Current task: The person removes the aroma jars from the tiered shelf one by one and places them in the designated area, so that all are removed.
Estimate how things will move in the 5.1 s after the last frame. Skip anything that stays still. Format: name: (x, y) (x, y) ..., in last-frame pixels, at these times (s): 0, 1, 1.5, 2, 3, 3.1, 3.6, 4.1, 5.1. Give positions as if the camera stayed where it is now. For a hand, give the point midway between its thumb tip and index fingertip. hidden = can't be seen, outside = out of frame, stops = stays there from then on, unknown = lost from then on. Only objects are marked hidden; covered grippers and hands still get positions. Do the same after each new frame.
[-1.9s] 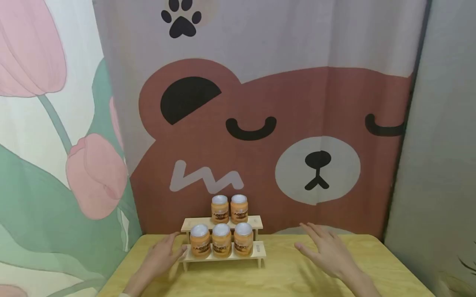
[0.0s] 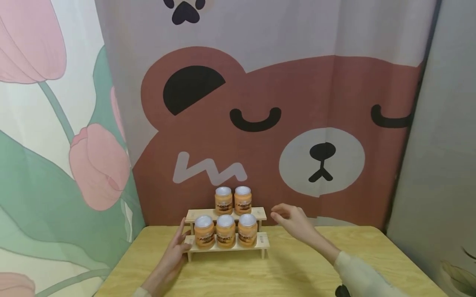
orange aroma jar: (242, 200) (242, 201) (242, 201) (242, 201) (270, 198) (275, 199) (303, 204) (328, 212) (360, 222)
right hand: (273, 214) (248, 205) (242, 202) (243, 202) (270, 199) (275, 199) (302, 203) (330, 213) (363, 223)

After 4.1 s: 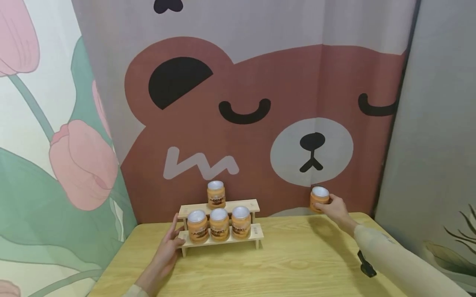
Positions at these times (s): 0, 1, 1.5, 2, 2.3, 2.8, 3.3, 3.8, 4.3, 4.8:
orange aroma jar: (319, 200) (349, 208) (352, 211) stops
right hand: (321, 201) (352, 209) (354, 211) (358, 206) (356, 198) (339, 182) (304, 178) (273, 181) (246, 192) (228, 194)

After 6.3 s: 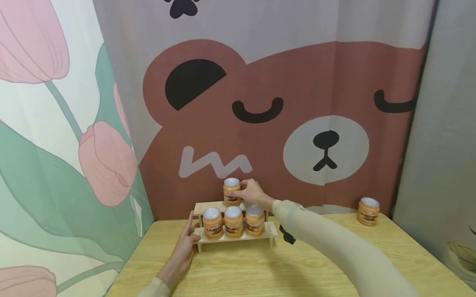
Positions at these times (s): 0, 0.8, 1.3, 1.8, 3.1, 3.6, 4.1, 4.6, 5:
orange aroma jar: (232, 192) (252, 188) (278, 187) (305, 194) (345, 212) (350, 213) stops
right hand: (234, 191) (254, 186) (281, 186) (308, 192) (352, 212) (354, 211) (354, 212) (353, 213) (345, 223)

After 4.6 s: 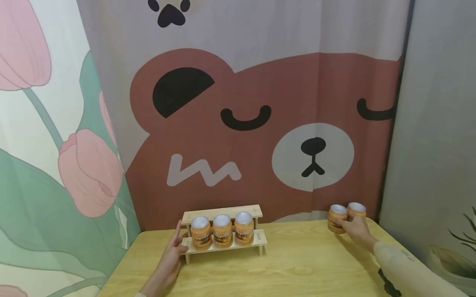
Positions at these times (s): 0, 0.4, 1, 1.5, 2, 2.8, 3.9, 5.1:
orange aroma jar: (244, 228) (244, 228) (244, 228) (244, 228) (245, 228) (254, 220) (288, 219) (315, 220)
right hand: (341, 218) (333, 228) (262, 226) (248, 225) (246, 224) (257, 216) (292, 215) (321, 216)

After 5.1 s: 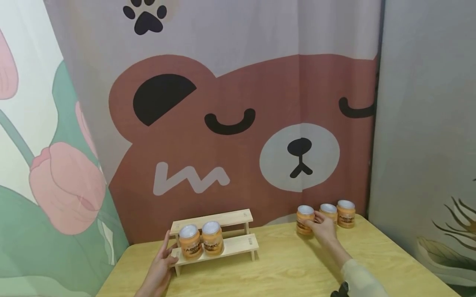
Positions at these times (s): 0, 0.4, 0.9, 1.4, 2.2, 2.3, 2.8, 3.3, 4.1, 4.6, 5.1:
right hand: (311, 216) (316, 217) (317, 218) (315, 218) (298, 204) (291, 204) (254, 214) (221, 232) (214, 235) (213, 238) (213, 239)

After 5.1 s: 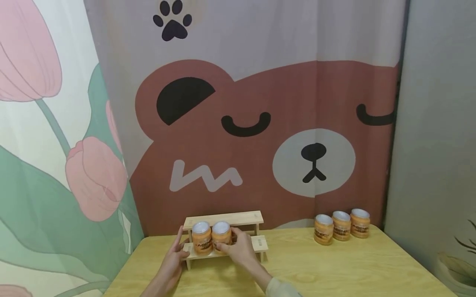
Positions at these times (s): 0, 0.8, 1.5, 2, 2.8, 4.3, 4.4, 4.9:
orange aroma jar: (222, 238) (251, 230) (287, 226) (299, 224) (302, 229) (302, 233) stops
right hand: (224, 237) (253, 229) (293, 225) (304, 223) (306, 227) (308, 219) (306, 217) (290, 212)

